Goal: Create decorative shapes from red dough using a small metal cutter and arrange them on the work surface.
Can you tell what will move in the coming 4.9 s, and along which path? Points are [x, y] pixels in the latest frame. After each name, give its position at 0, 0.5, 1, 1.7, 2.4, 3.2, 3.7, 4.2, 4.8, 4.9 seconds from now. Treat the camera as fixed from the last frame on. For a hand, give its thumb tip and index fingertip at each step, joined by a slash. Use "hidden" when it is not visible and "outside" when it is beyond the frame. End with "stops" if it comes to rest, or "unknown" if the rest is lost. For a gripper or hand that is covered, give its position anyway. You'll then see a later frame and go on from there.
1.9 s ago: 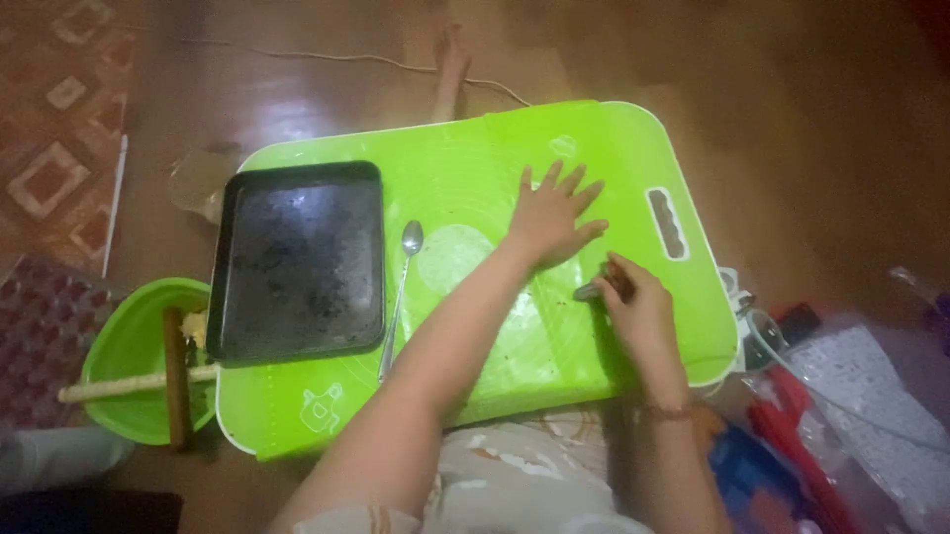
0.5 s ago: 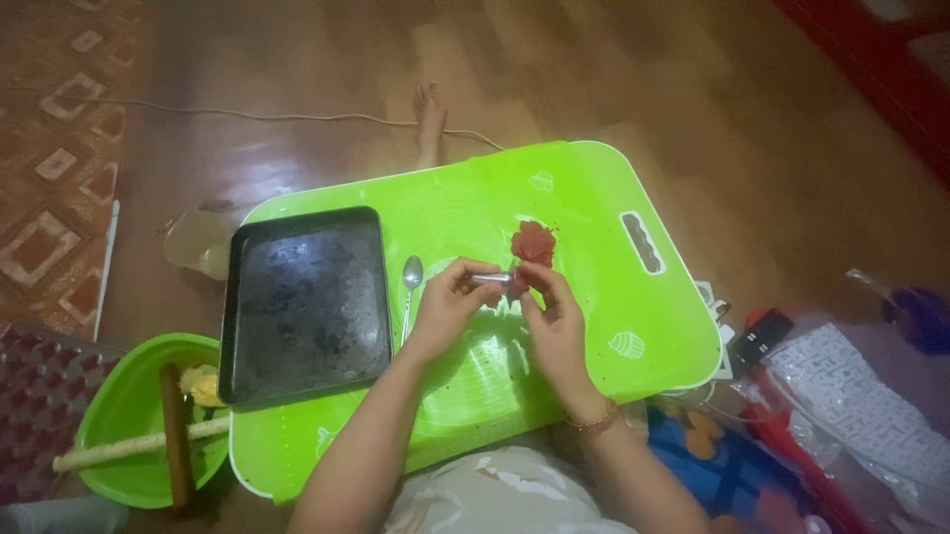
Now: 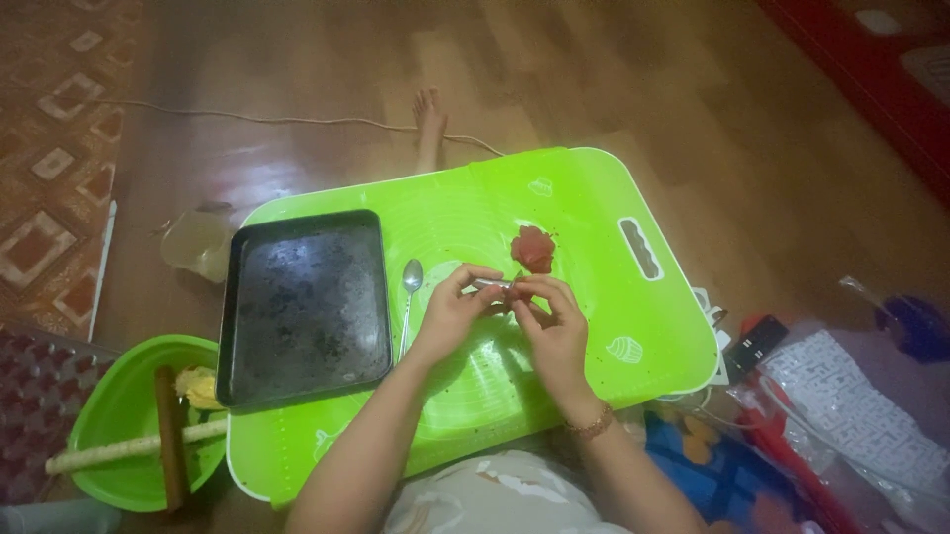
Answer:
small metal cone cutter: [496, 286] [492, 279] [452, 260] [465, 259] [483, 273] [532, 294] [566, 283] [490, 282] [470, 268] [468, 268]
red dough: [533, 249] [521, 264] [518, 248] [525, 240] [525, 240] [525, 240] [511, 239] [517, 246] stops
left hand: [502, 289]/[502, 276] [479, 275]/[488, 268] [433, 263]/[440, 253] [446, 255]/[453, 245] [476, 272]/[491, 243] [482, 271]/[461, 240] [510, 223]/[528, 235] [470, 266]/[490, 262] [462, 271]/[464, 259] [461, 271]/[465, 262]
right hand: [511, 302]/[513, 285] [533, 280]/[543, 262] [525, 255]/[515, 237] [474, 283]/[473, 273] [494, 278]/[512, 258] [536, 302]/[538, 296] [569, 296]/[589, 277] [483, 297]/[477, 258] [521, 253]/[502, 262] [520, 262]/[510, 259]

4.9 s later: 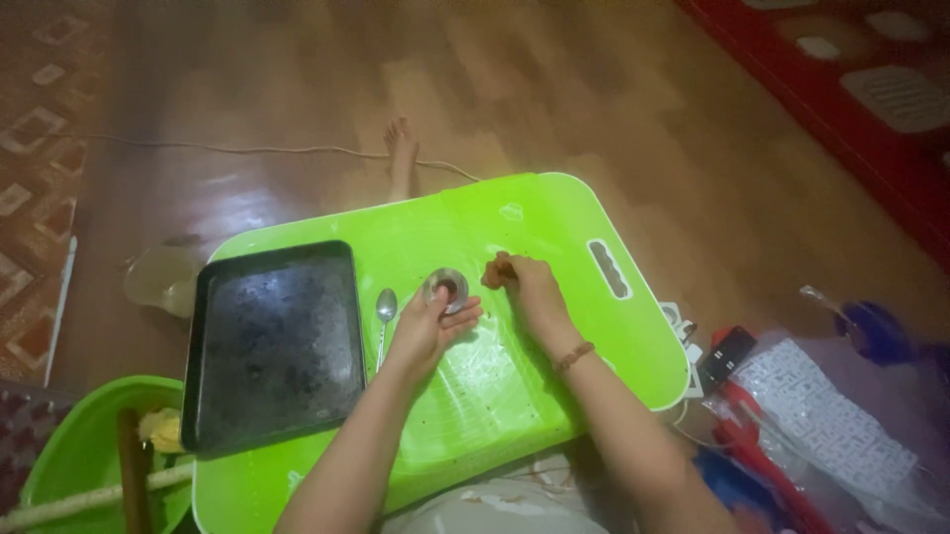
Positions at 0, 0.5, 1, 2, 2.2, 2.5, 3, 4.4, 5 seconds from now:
small metal cone cutter: [447, 288] [455, 294] [506, 324] [517, 364] [524, 360] [351, 325] [260, 385] [279, 383] [392, 312]
red dough: [497, 271] [499, 273] [508, 318] [517, 361] [525, 358] [350, 323] [260, 382] [280, 383] [393, 315]
left hand: [440, 291]/[444, 281] [435, 288]/[458, 286] [517, 337]/[521, 313] [524, 354]/[529, 344] [529, 353]/[539, 339] [318, 327]/[351, 310] [216, 395]/[261, 364] [245, 388]/[286, 361] [359, 316]/[392, 294]
right hand: [497, 279]/[488, 277] [489, 275]/[493, 260] [511, 342]/[527, 311] [528, 392]/[541, 329] [529, 387]/[529, 327] [493, 367]/[541, 325] [385, 457]/[367, 398] [435, 284]/[435, 237] [404, 312]/[391, 278]

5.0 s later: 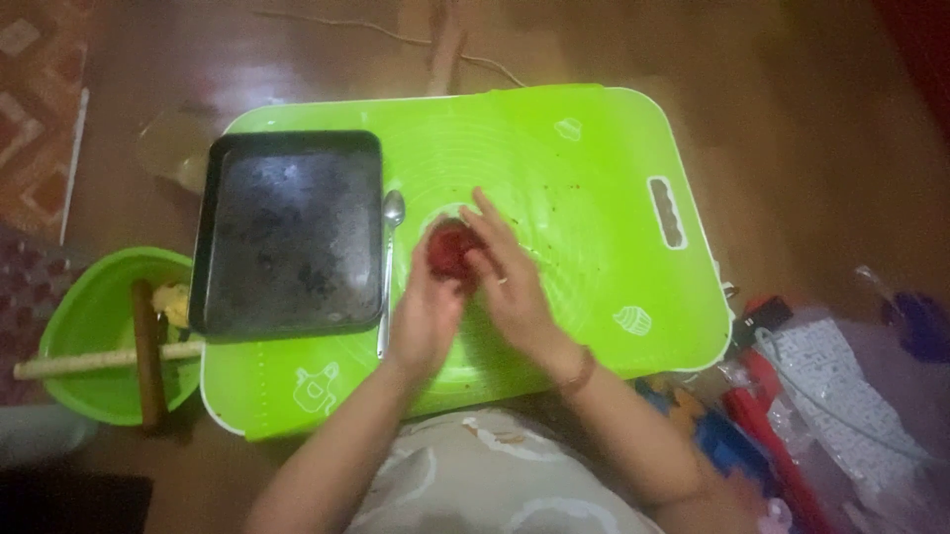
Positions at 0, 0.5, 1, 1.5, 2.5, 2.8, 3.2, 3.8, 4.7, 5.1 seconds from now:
small metal cone cutter: [451, 246] [519, 233] [524, 231] [520, 239] [519, 218] [507, 224] [503, 225] [417, 192] [414, 212] [418, 210]
red dough: [453, 251] [537, 253] [527, 247] [541, 256] [566, 242] [560, 248] [555, 263] [545, 242] [532, 216] [534, 194]
left hand: [416, 247]/[451, 224] [512, 238]/[552, 212] [495, 219]/[512, 201] [506, 195]/[522, 197] [519, 202]/[511, 184] [538, 249]/[514, 200] [531, 254]/[513, 200] [452, 201]/[417, 160] [437, 213]/[416, 183] [442, 216]/[424, 183]
right hand: [471, 252]/[461, 209] [543, 233]/[546, 201] [542, 242]/[547, 221] [510, 265]/[534, 221] [538, 251]/[558, 216] [527, 256]/[549, 222] [525, 269]/[534, 241] [477, 246]/[488, 205] [532, 217]/[547, 175] [515, 190]/[536, 143]

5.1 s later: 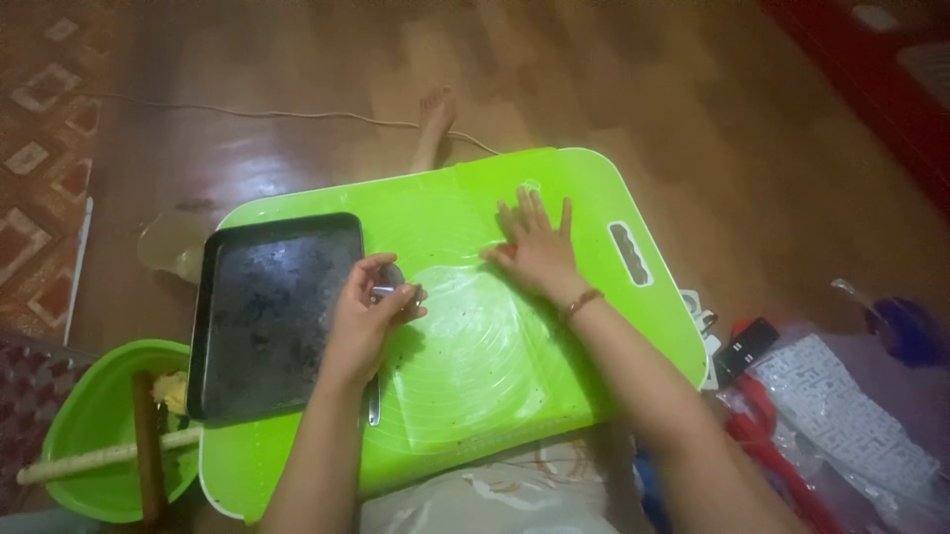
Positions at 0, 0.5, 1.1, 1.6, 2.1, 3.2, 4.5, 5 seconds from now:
small metal cone cutter: [390, 286] [391, 288] [388, 298] [398, 296] [392, 302] [399, 306] [378, 288] [381, 286]
red dough: [502, 255] [508, 221] [515, 184] [514, 262] [512, 361] [567, 285] [446, 414] [461, 391]
left hand: [412, 290]/[394, 260] [412, 289]/[397, 263] [406, 307]/[392, 278] [418, 303]/[404, 270] [404, 302]/[392, 274] [405, 307]/[398, 279] [389, 288]/[380, 262] [391, 283]/[384, 259]
right hand: [482, 254]/[497, 209] [466, 260]/[491, 214] [503, 183]/[500, 162] [510, 406]/[492, 365] [493, 379]/[494, 307] [552, 275]/[566, 241] [455, 427]/[412, 394] [494, 458]/[470, 445]

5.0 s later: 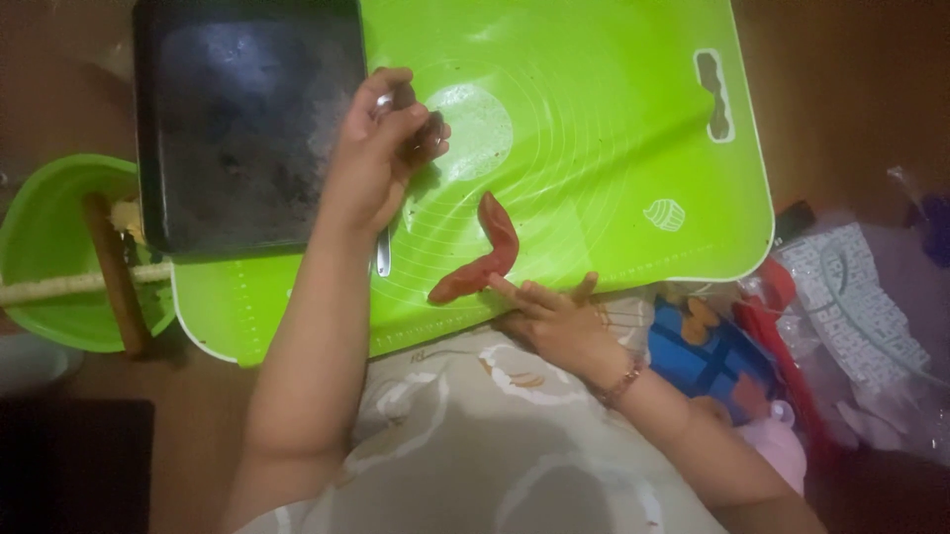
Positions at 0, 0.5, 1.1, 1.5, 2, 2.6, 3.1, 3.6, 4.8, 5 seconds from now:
small metal cone cutter: [410, 119] [405, 121] [408, 127] [405, 133] [382, 118] [369, 137] [371, 138] [357, 139] [379, 140] [378, 139]
red dough: [491, 258] [491, 258] [479, 281] [467, 271] [454, 211] [437, 172] [445, 104] [452, 36] [431, 223] [440, 191]
left hand: [425, 116]/[413, 80] [419, 119]/[405, 84] [423, 124]/[410, 87] [419, 123]/[406, 90] [350, 96]/[350, 76] [342, 113]/[338, 96] [337, 114]/[339, 96] [338, 118]/[331, 98] [345, 119]/[351, 96] [342, 118]/[351, 92]
right hand: [515, 329]/[491, 315] [503, 350]/[503, 341] [448, 333]/[487, 250] [442, 288]/[462, 219] [458, 221]/[433, 195] [427, 204]/[432, 156] [398, 155]/[404, 91] [432, 16]/outside [425, 234]/[419, 181] [425, 237]/[422, 179]

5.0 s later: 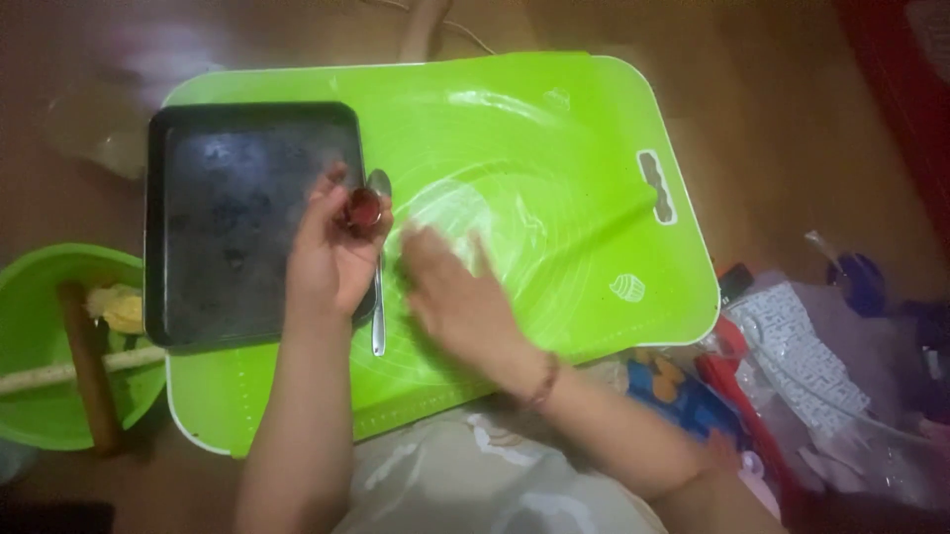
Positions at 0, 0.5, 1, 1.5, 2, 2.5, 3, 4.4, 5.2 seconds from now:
small metal cone cutter: [364, 211] [355, 210] [351, 207] [357, 207] [387, 230] [468, 250] [506, 260] [521, 271] [547, 270]
red dough: [417, 254] [433, 196] [486, 175] [541, 125] [566, 211] [495, 263] [524, 290] [531, 276] [557, 302]
left hand: [332, 194]/[340, 172] [329, 192]/[333, 177] [340, 191]/[332, 175] [342, 187]/[344, 174] [368, 206]/[377, 187] [460, 229]/[466, 208] [509, 234]/[484, 196] [510, 240]/[535, 230] [572, 306]/[502, 221]
right hand: [407, 296]/[403, 245] [425, 224]/[420, 178] [497, 130]/[516, 88] [546, 131]/[533, 119] [544, 236]/[564, 199] [499, 285]/[501, 246] [511, 296]/[528, 253] [510, 315]/[545, 247] [562, 319]/[586, 264]

